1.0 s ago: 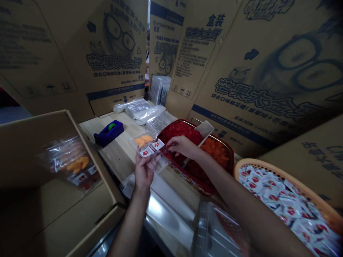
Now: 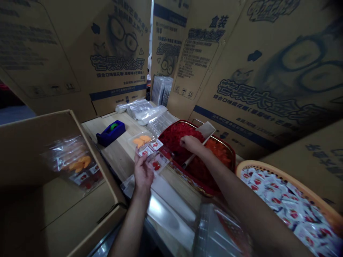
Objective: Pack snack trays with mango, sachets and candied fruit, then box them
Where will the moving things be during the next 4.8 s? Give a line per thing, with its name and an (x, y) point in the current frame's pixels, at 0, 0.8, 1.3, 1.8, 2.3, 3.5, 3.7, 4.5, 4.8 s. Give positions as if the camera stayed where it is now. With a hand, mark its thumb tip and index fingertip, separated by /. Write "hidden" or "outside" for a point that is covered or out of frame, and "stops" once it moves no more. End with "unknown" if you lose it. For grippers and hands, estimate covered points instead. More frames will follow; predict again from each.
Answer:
clear plastic snack tray: (151, 152) (154, 152) (155, 154) (155, 160) (157, 168) (178, 235) (181, 237) outside outside
red candied fruit piece: (156, 166) (157, 166) (158, 168) (159, 175) (159, 185) outside outside outside outside
red candied fruit piece: hidden hidden (182, 144) (179, 157) (176, 174) outside outside outside outside
left hand: (148, 155)/(139, 144) (148, 155)/(139, 144) (151, 156)/(143, 145) (151, 162)/(143, 149) (151, 170)/(143, 155) (164, 239)/(164, 206) (168, 243)/(166, 206) outside outside/(228, 256)
right hand: (184, 145)/(181, 146) (180, 152)/(177, 154) (181, 144)/(180, 144) (169, 165)/(168, 163) (180, 153)/(178, 153) (227, 224)/(223, 213) (233, 251)/(227, 242) outside unknown

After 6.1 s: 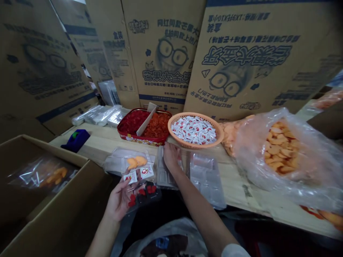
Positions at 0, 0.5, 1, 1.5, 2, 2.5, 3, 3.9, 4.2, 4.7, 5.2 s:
clear plastic snack tray: (140, 181) (137, 179) (137, 178) (144, 185) (147, 176) (173, 165) (177, 165) (196, 124) (187, 126) (185, 131) (172, 138)
clear plastic tray lid: (170, 168) (169, 168) (169, 169) (149, 182) (148, 175) (173, 165) (177, 165) (198, 124) (190, 126) (186, 131) (173, 138)
clear plastic bag: (119, 161) (119, 161) (119, 161) (119, 161) (119, 161) (119, 161) (134, 161) (160, 164) (155, 180) (146, 190) (145, 185)
red candied fruit piece: (132, 201) (131, 198) (130, 196) (133, 195) (136, 194) (160, 176) (165, 176) (177, 123) hidden hidden hidden
red candied fruit piece: (152, 189) (149, 187) (148, 186) (152, 187) (157, 187) (179, 179) (184, 179) (193, 142) hidden hidden hidden
left hand: (131, 181)/(133, 170) (129, 181)/(129, 170) (126, 178)/(127, 168) (132, 178)/(135, 167) (136, 176)/(137, 162) (145, 150)/(145, 148) (145, 149)/(144, 152) (159, 164)/(151, 161) (162, 173)/(154, 167) (151, 170)/(144, 169) (145, 162)/(141, 166)
right hand: (168, 148)/(165, 144) (167, 147)/(165, 144) (162, 139)/(163, 146) (130, 152)/(135, 151) (150, 156)/(151, 154) (180, 154)/(179, 151) (186, 155)/(185, 152) (216, 126)/(213, 122) (205, 125)/(203, 121) (200, 132)/(200, 130) (189, 138)/(191, 138)

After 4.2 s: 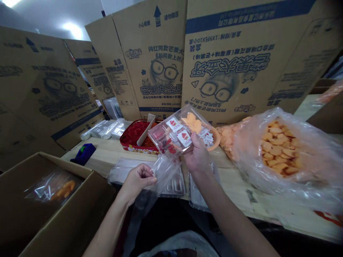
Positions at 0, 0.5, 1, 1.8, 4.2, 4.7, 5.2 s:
clear plastic snack tray: (181, 133) (179, 138) (168, 146) (159, 175) (72, 189) stops
clear plastic tray lid: (181, 133) (179, 138) (167, 146) (158, 175) hidden hidden hidden
clear plastic bag: (152, 187) (145, 197) (143, 192) (148, 216) hidden hidden hidden
clear plastic snack tray: (203, 189) (203, 189) (203, 189) (203, 189) (203, 189) (203, 189) (206, 183)
left hand: (158, 179)/(151, 175) (147, 177)/(143, 177) (142, 170)/(140, 174) (144, 171)/(145, 171) unknown
right hand: (193, 132)/(192, 129) (190, 139)/(191, 137) (180, 145)/(183, 145) (164, 156)/(167, 144) (198, 161)/(198, 159) (199, 160)/(196, 158) (200, 157)/(197, 156)

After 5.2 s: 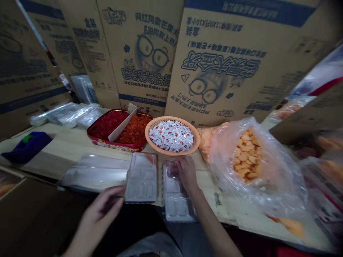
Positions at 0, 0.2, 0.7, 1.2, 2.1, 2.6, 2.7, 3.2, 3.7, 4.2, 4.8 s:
clear plastic snack tray: (178, 189) (176, 185) (180, 194) (178, 190) (178, 193) (178, 193) (176, 192) (174, 189) (149, 184) (131, 175) (126, 171)
orange mango slice: hidden hidden hidden (205, 173) (190, 179) (182, 175) (178, 174) (166, 170) (143, 166) (119, 159) (115, 154)
orange mango slice: hidden hidden hidden hidden hidden hidden hidden (184, 161) (152, 160) (127, 156) (124, 151)
right hand: (177, 160)/(174, 158) (180, 159)/(178, 156) (237, 170)/(236, 171) (214, 176)/(211, 172) (198, 180)/(194, 173) (246, 173)/(241, 169) (248, 173)/(244, 170) (194, 158)/(194, 159) (154, 165)/(153, 167) (166, 149)/(162, 147) (155, 131)/(159, 133)

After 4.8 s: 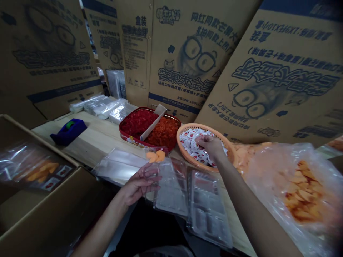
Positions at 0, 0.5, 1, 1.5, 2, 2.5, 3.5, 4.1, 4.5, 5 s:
clear plastic snack tray: (161, 177) (152, 170) (147, 169) (127, 162) (117, 142) (115, 138) (117, 136) stops
orange mango slice: (152, 157) (148, 153) (139, 155) (117, 150) (104, 136) (103, 132) (104, 131) stops
orange mango slice: (160, 156) (156, 152) (148, 153) (126, 147) (112, 131) (109, 128) (110, 126) stops
pair of white and red sachets: (200, 142) (153, 167) (147, 168) (127, 161) (117, 141) (116, 135) stops
red candied fruit piece: hidden hidden hidden hidden hidden hidden hidden (119, 139) (122, 146) (123, 147)
left hand: (153, 183)/(153, 164) (151, 183)/(152, 162) (138, 183)/(140, 162) (119, 174)/(119, 157) (115, 149)/(109, 141) (115, 144)/(109, 135) (116, 142)/(110, 134) stops
right hand: (194, 140)/(197, 142) (158, 159)/(159, 160) (159, 153)/(158, 155) (143, 124)/(141, 122) (137, 129)/(136, 130) (133, 131)/(131, 131) (147, 126)/(144, 126) (124, 140)/(117, 141) (131, 131)/(130, 129) (129, 136)/(129, 134)

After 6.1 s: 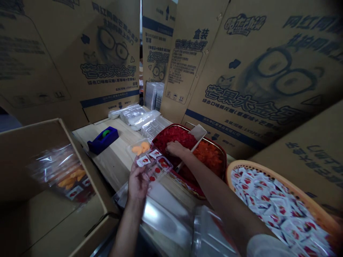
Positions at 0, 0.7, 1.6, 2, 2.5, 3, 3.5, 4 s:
clear plastic snack tray: (150, 162) (150, 171) (167, 228) (160, 227) (160, 209) (164, 219) (167, 232) (173, 238)
orange mango slice: (137, 150) (137, 158) (151, 199) (145, 196) (148, 184) (153, 191) (155, 200) (163, 206)
orange mango slice: (145, 147) (146, 155) (163, 197) (158, 193) (159, 181) (164, 190) (168, 199) (176, 208)
pair of white and red sachets: (149, 158) (150, 167) (165, 218) (158, 218) (158, 204) (163, 212) (165, 223) (165, 232)
red candied fruit piece: (163, 163) (166, 174) (188, 249) (181, 245) (176, 229) (181, 242) outside hidden
red candied fruit piece: (152, 178) (153, 192) outside outside (152, 248) outside outside outside
left hand: (145, 167)/(140, 154) (145, 179)/(138, 163) (155, 243)/(152, 203) (149, 242)/(146, 202) (148, 222)/(146, 191) (151, 231)/(149, 197) (153, 244)/(153, 205) (154, 233)/(163, 214)
right hand: (170, 152)/(169, 154) (170, 153)/(168, 155) (187, 235)/(178, 228) (186, 196)/(180, 193) (178, 151)/(176, 150) (180, 148)/(183, 146) (186, 155)/(184, 152) outside

